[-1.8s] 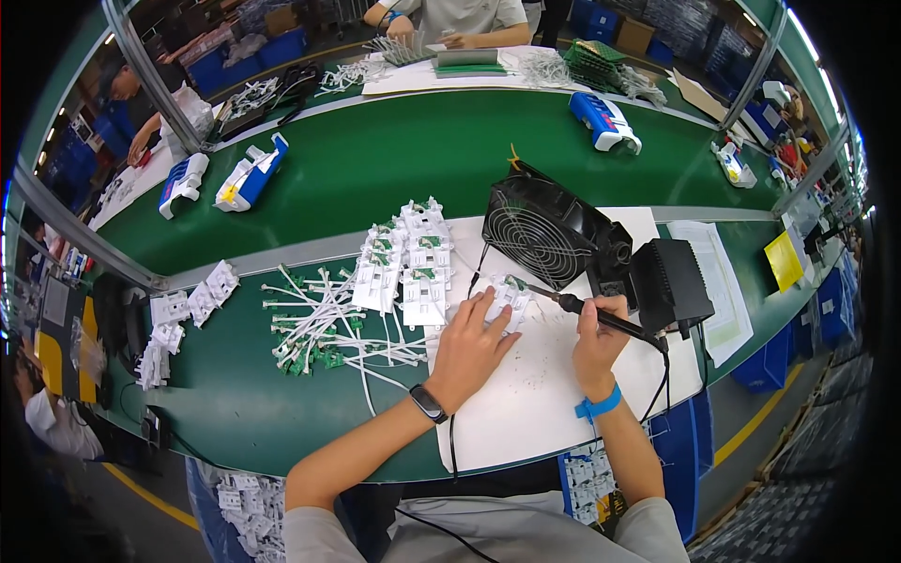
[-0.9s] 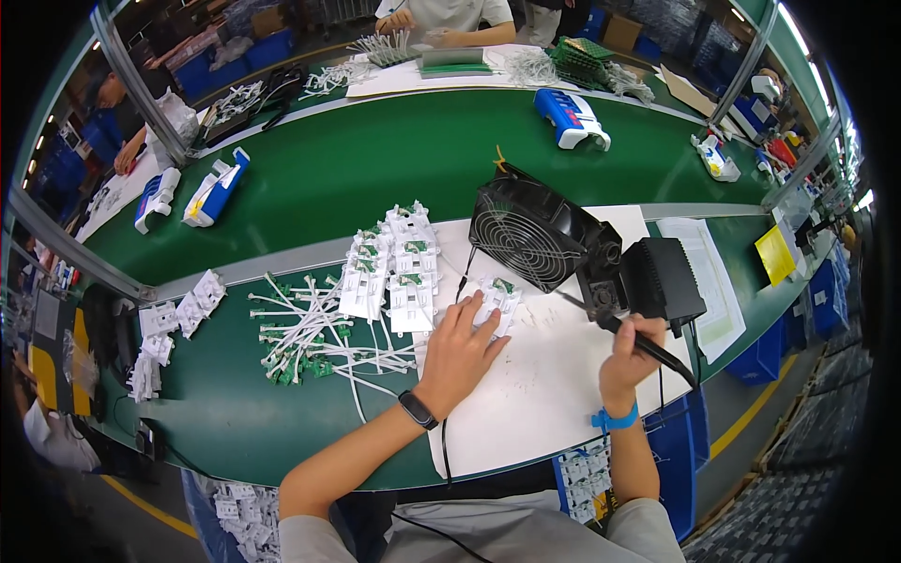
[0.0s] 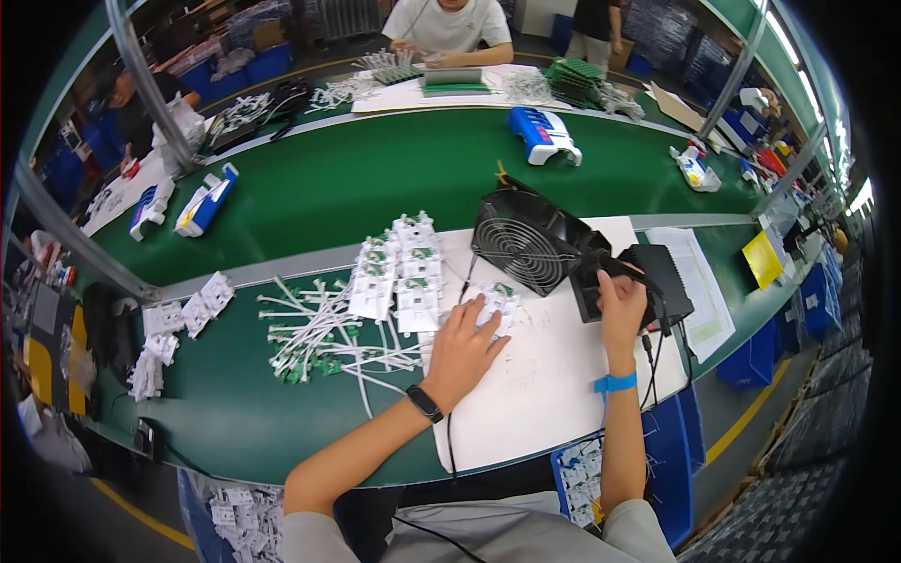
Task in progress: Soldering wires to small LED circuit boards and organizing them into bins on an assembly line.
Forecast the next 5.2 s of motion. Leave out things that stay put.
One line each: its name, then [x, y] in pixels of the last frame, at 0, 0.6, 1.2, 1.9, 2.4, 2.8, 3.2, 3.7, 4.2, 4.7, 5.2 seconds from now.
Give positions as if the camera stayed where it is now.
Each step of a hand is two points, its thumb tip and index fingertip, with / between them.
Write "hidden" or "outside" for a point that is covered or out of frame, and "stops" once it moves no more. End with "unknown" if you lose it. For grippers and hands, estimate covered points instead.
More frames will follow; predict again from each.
white plastic module with wired circuit board: [500, 305] [459, 304] [412, 322] [416, 315] [431, 318] [428, 313] [429, 304] [425, 299] [425, 299] [425, 292] [424, 287]
bunch of white wired modules: [373, 277] [373, 277] [373, 277] [372, 278] [378, 278] [360, 273] [353, 267] stops
left hand: [502, 338]/[496, 314] [468, 329]/[445, 284] [410, 326]/[365, 284] [357, 312]/[350, 311] [353, 284]/[347, 284] [308, 258]/[314, 265] [338, 272]/[351, 275] [396, 304]/[380, 309] [387, 306]/[378, 312] stops
right hand: [603, 272]/[611, 268] [590, 300]/[584, 313] [525, 332]/[528, 328] [426, 338]/[444, 327] [463, 315]/[468, 316] [459, 297]/[453, 308] [457, 261]/[443, 281] [460, 282]/[464, 281] [446, 320]/[457, 292] [458, 308]/[457, 293] [458, 305]/[451, 293]

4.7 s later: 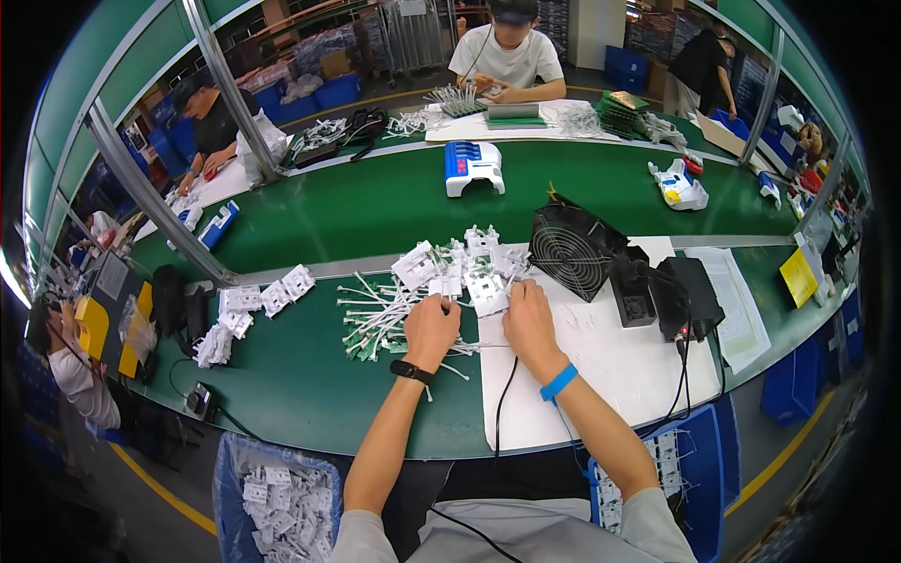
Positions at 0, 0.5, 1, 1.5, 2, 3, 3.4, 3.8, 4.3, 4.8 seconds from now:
white plastic module with wired circuit board: [487, 294] [487, 291] [485, 294] [487, 304] [495, 315] [513, 354] stops
bunch of white wired modules: [489, 265] [488, 262] [489, 263] [490, 274] [495, 284] [511, 319] stops
left hand: [452, 304]/[445, 312] [448, 299]/[442, 310] [440, 293]/[436, 307] [433, 288]/[430, 299] [428, 284]/[427, 293] [465, 288]/[449, 298] [480, 289]/[449, 298] [460, 291]/[451, 296] [448, 294]/[436, 297] [441, 289]/[434, 294]
right hand: [514, 309]/[514, 295] [515, 307]/[510, 296] [510, 293]/[511, 284] [515, 302]/[512, 292] [513, 299]/[510, 292] [538, 348]/[540, 309] [543, 334]/[541, 313] [544, 321]/[562, 293] [531, 334]/[550, 312] [529, 325]/[537, 333]

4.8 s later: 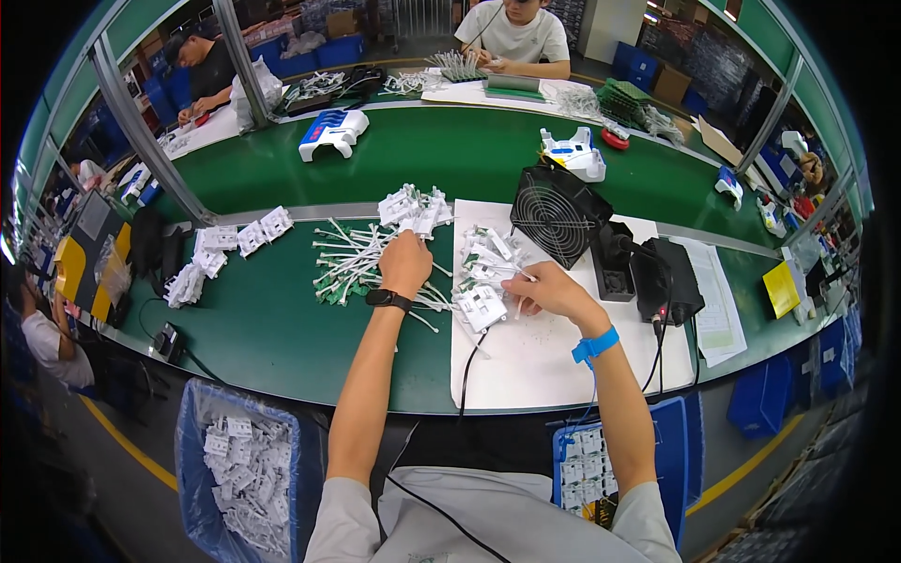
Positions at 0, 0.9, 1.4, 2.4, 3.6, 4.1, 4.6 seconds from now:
white plastic module with wired circuit board: [481, 305] [478, 306] [475, 303] [483, 195] hidden hidden hidden
bunch of white wired modules: [487, 272] [486, 272] [485, 269] [496, 205] [724, 398] [628, 523] [614, 530]
bunch of white wired modules: [415, 210] [415, 210] [416, 211] [406, 201] [487, 192] [617, 415] [603, 427]
left hand: [419, 240]/[412, 245] [424, 240]/[413, 250] [424, 242]/[411, 250] [402, 188]/[407, 207] [436, 209]/[452, 252] [591, 425]/[582, 446] [591, 440]/[583, 458]
right hand: [504, 283]/[512, 294] [509, 284]/[501, 296] [510, 280]/[500, 288] [528, 162]/[506, 175] [793, 426]/[764, 420] [647, 529]/[636, 528] [632, 537]/[624, 536]

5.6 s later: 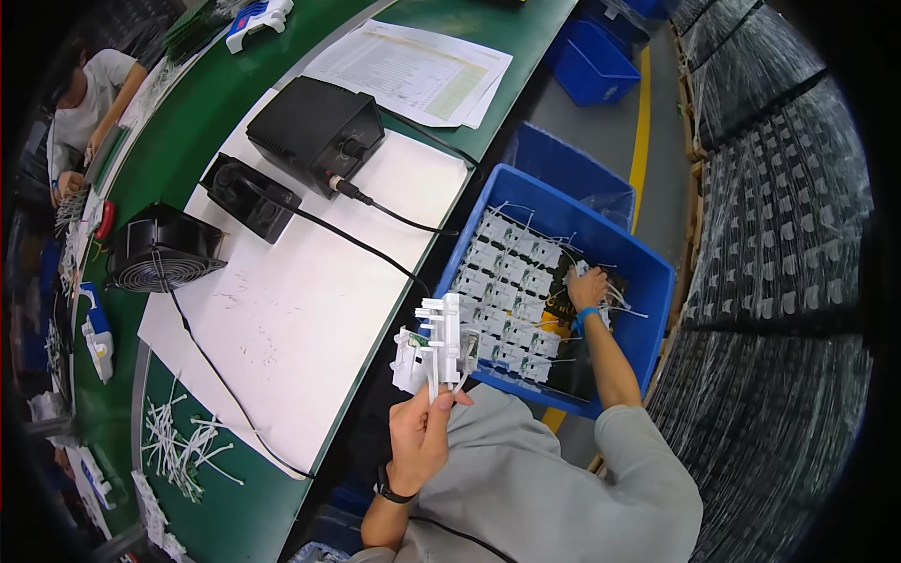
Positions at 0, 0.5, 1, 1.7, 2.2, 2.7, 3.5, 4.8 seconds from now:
bunch of white wired modules: [435, 348] [434, 345] [422, 349] [427, 351] [426, 348] [434, 348] [466, 354] [457, 359]
left hand: [442, 389]/[461, 392] [444, 386]/[462, 393] [434, 387]/[452, 396] [443, 385]/[457, 393] [442, 380]/[457, 390] [454, 384]/[468, 392] [486, 391]/[496, 398] [474, 392]/[488, 398]
right hand: [570, 271]/[589, 263] [559, 298]/[572, 277] [570, 307]/[579, 286] [561, 281]/[556, 265] [567, 268]/[562, 248] [584, 279]/[587, 269] [563, 302]/[568, 295] [555, 311]/[557, 300]

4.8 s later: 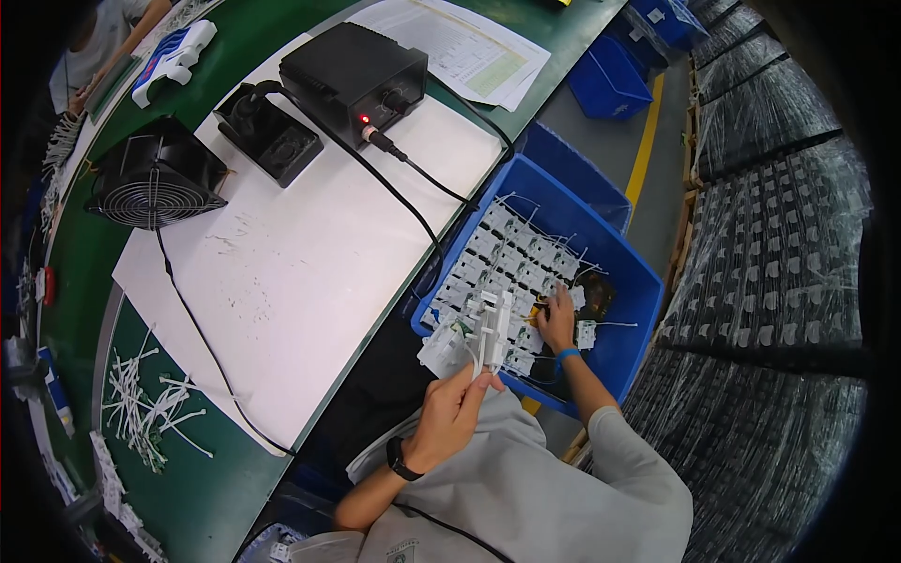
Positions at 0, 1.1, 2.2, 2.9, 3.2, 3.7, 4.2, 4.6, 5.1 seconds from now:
bunch of white wired modules: [467, 338] [463, 343] [452, 344] [448, 343] [456, 341] [469, 338] [473, 339] [492, 344] [575, 336]
left hand: [483, 373]/[494, 382] [481, 379]/[492, 386] [467, 375]/[483, 387] [466, 375]/[481, 386] [474, 378]/[486, 386] [485, 377]/[495, 386] [484, 378]/[497, 389] [510, 384]/[518, 392] [589, 365]/[580, 372]
right hand: [545, 308]/[549, 298] [555, 322]/[579, 310] [544, 313]/[546, 314] [547, 300]/[546, 307] [589, 322]/[607, 322] [574, 356]/[587, 333] [542, 378]/[541, 362] [543, 370]/[545, 362] [576, 364]/[591, 339]

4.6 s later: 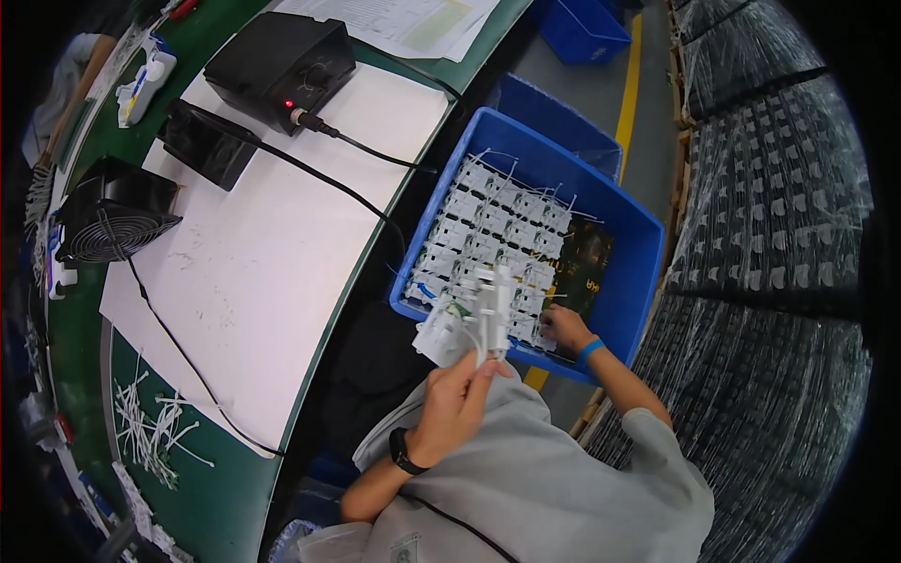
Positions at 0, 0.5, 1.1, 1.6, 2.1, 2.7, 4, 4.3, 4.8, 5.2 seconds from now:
bunch of white wired modules: [466, 318] [568, 294] [567, 307] [584, 281] [584, 255] [591, 253] hidden hidden hidden hidden
left hand: [491, 360]/[502, 367] [585, 324]/[578, 333] [567, 335]/[551, 341] [512, 323]/[500, 323] [513, 323]/[504, 321] stops
right hand: [545, 330]/[546, 321] [573, 323]/[586, 295] [579, 310]/[580, 307] [598, 269]/[594, 264] [593, 255]/[595, 237] [560, 247]/[585, 237] [563, 325]/[575, 305] [564, 315]/[564, 293] [563, 326]/[576, 303] [564, 322]/[565, 296]

